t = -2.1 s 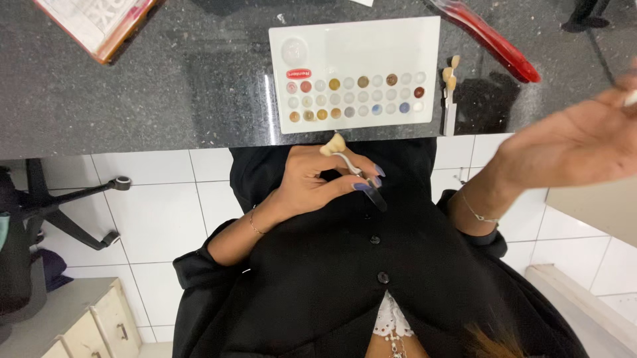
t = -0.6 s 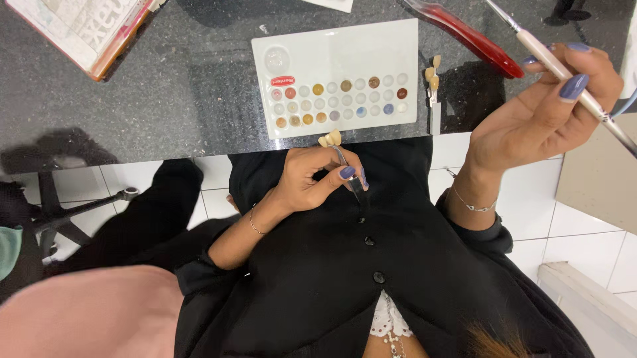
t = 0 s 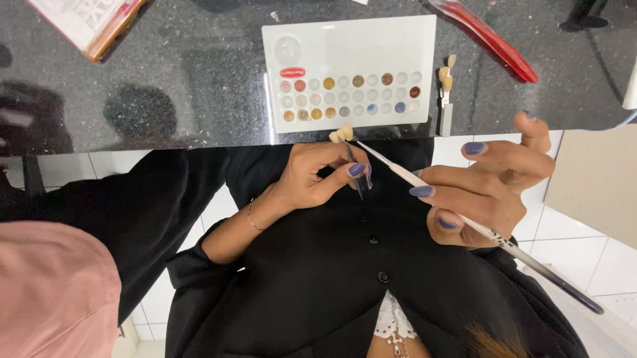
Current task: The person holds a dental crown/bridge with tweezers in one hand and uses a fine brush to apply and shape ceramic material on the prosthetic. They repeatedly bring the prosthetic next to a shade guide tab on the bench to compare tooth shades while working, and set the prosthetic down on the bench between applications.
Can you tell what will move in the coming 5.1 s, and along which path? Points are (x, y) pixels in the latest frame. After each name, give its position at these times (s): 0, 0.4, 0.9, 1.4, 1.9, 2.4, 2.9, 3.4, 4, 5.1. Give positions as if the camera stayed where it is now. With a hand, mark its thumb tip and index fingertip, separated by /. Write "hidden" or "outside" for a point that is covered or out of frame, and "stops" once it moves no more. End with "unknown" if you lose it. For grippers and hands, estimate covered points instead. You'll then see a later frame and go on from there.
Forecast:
fine brush with white and black handle: (473, 224) (424, 223) (415, 217) (421, 214) (419, 216) (344, 183) (298, 170) (352, 221) (345, 217) (352, 206)
metal tweezers: (355, 170) (329, 175) (326, 172) (327, 168) (325, 171) (296, 213) (275, 210) (275, 180) (271, 179) (275, 174)
ceramic dental bridge: (341, 134) (317, 139) (313, 137) (314, 134) (313, 136) (277, 202) (256, 201) (257, 152) (254, 151) (259, 147)
left hand: (358, 164)/(358, 171) (331, 169)/(335, 173) (328, 167)/(331, 170) (329, 164)/(331, 167) (326, 167)/(329, 170) (298, 217)/(303, 210) (277, 214)/(283, 206) (275, 176)/(273, 185) (271, 176)/(271, 183) (276, 170)/(274, 178)
right hand: (445, 219)/(426, 186) (392, 222)/(382, 191) (383, 216)/(375, 188) (388, 208)/(381, 182) (382, 211)/(378, 185) (310, 173)/(309, 161) (261, 159)/(260, 150) (326, 223)/(326, 196) (308, 209)/(309, 190) (319, 199)/(319, 183)

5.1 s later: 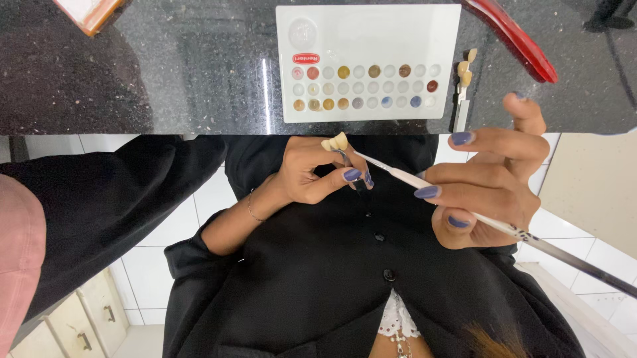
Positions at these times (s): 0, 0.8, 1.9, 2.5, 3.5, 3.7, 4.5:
fine brush with white and black handle: (492, 223) (477, 227) (457, 217) (452, 216) (458, 205) (462, 204) (491, 189)
metal tweezers: (352, 174) (345, 176) (341, 172) (340, 172) (344, 166) (346, 165) (359, 159)
ceramic dental bridge: (335, 143) (328, 146) (325, 141) (324, 142) (327, 135) (329, 134) (341, 128)
left hand: (357, 169)/(347, 178) (349, 172)/(340, 180) (344, 170)/(341, 171) (343, 169)/(338, 171) (346, 163)/(344, 164) (349, 162)/(346, 162) (362, 154)/(357, 159)
right hand: (449, 211)/(434, 191) (434, 220)/(424, 197) (421, 218)/(408, 191) (416, 214)/(405, 189) (418, 203)/(408, 178) (423, 200)/(412, 175) (457, 191)/(437, 165)

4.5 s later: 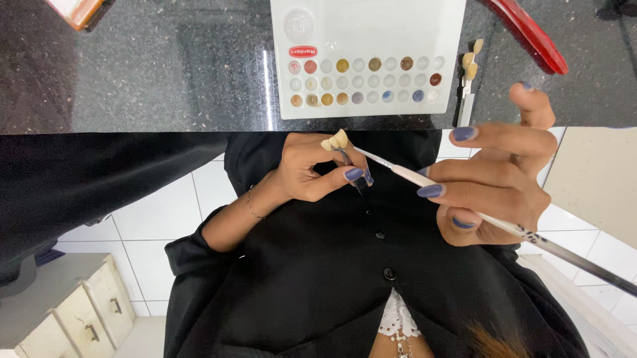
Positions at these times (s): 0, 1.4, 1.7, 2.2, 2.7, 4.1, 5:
fine brush with white and black handle: (495, 221) (418, 167) (405, 165) (483, 304) (486, 304) (512, 322) (499, 320)
metal tweezers: (354, 174) (344, 194) (345, 189) (333, 202) (336, 202) (342, 201) (335, 205)
ceramic dental bridge: (335, 141) (327, 176) (328, 170) (317, 164) (319, 163) (324, 160) (319, 164)
left hand: (358, 169)/(352, 173) (352, 198)/(353, 195) (353, 196)/(352, 191) (338, 201)/(337, 195) (340, 201)/(341, 194) (345, 199)/(346, 192) (339, 201)/(345, 193)
right hand: (458, 223)/(437, 190) (384, 164)/(383, 149) (373, 164)/(373, 150) (475, 320)/(457, 276) (462, 315)/(439, 259) (481, 328)/(446, 259) (454, 322)/(433, 260)

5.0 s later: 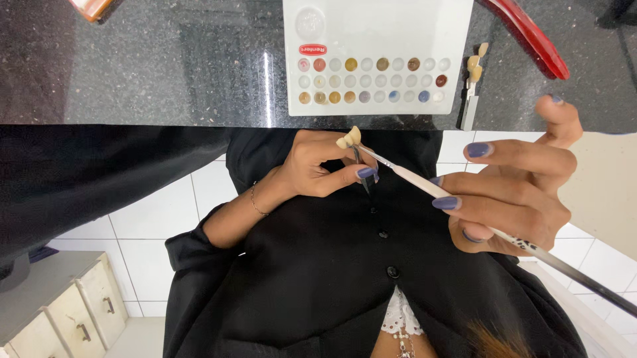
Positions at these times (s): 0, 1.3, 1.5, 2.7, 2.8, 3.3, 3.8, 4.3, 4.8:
fine brush with white and black handle: (495, 231) (493, 229) (492, 228) (487, 227) (488, 229) (486, 228) stops

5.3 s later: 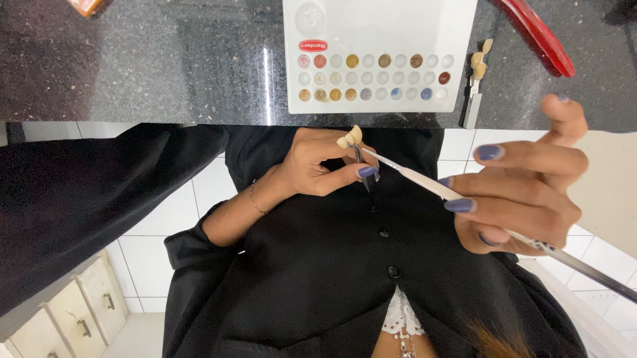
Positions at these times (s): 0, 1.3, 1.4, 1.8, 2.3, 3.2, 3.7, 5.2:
fine brush with white and black handle: (500, 227) (472, 235) (472, 234) (472, 234) (475, 238) (416, 138) (425, 147) (466, 237)
metal tweezers: (363, 171) (350, 176) (350, 176) (350, 176) (351, 177) (352, 166) (346, 168) (349, 174)
ceramic dental bridge: (350, 137) (336, 143) (336, 144) (337, 143) (338, 143) (340, 148) (332, 139) (335, 135)
left hand: (366, 168)/(369, 161) (353, 174)/(354, 170) (353, 173)/(354, 168) (354, 173)/(356, 165) (355, 175)/(357, 168) (360, 169)/(360, 164) (352, 167)/(351, 161) (352, 171)/(352, 160)
right hand: (494, 244)/(470, 205) (456, 238)/(443, 207) (457, 246)/(444, 211) (458, 245)/(442, 207) (456, 250)/(444, 213) (388, 139)/(385, 121) (391, 142)/(392, 123) (449, 246)/(436, 211)

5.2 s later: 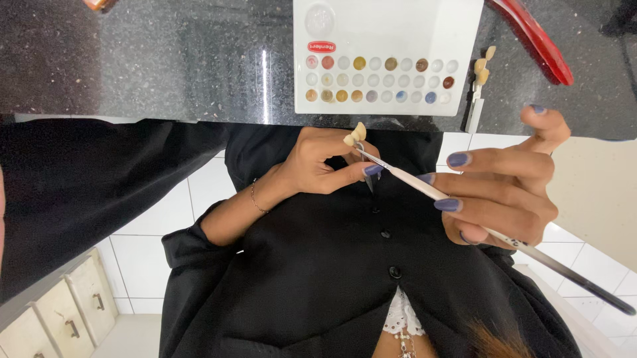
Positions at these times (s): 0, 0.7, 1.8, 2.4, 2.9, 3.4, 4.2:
fine brush with white and black handle: (488, 230) (494, 265) (483, 259) (488, 266) (446, 259) (427, 247) (439, 257)
metal tweezers: (368, 171) (366, 186) (358, 185) (361, 188) (344, 193) (337, 186) (344, 191)
ceramic dental bridge: (356, 134) (353, 147) (344, 146) (347, 149) (329, 155) (323, 150) (331, 155)
left hand: (371, 169)/(371, 159) (368, 183)/(367, 176) (359, 182)/(360, 173) (364, 184)/(364, 176) (345, 190)/(349, 179) (338, 184)/(340, 172) (346, 188)/(348, 179)
right hand: (473, 237)/(458, 206) (479, 275)/(462, 231) (458, 263)/(447, 227) (457, 262)/(437, 227) (431, 265)/(434, 248) (404, 245)/(413, 239) (414, 253)/(420, 246)

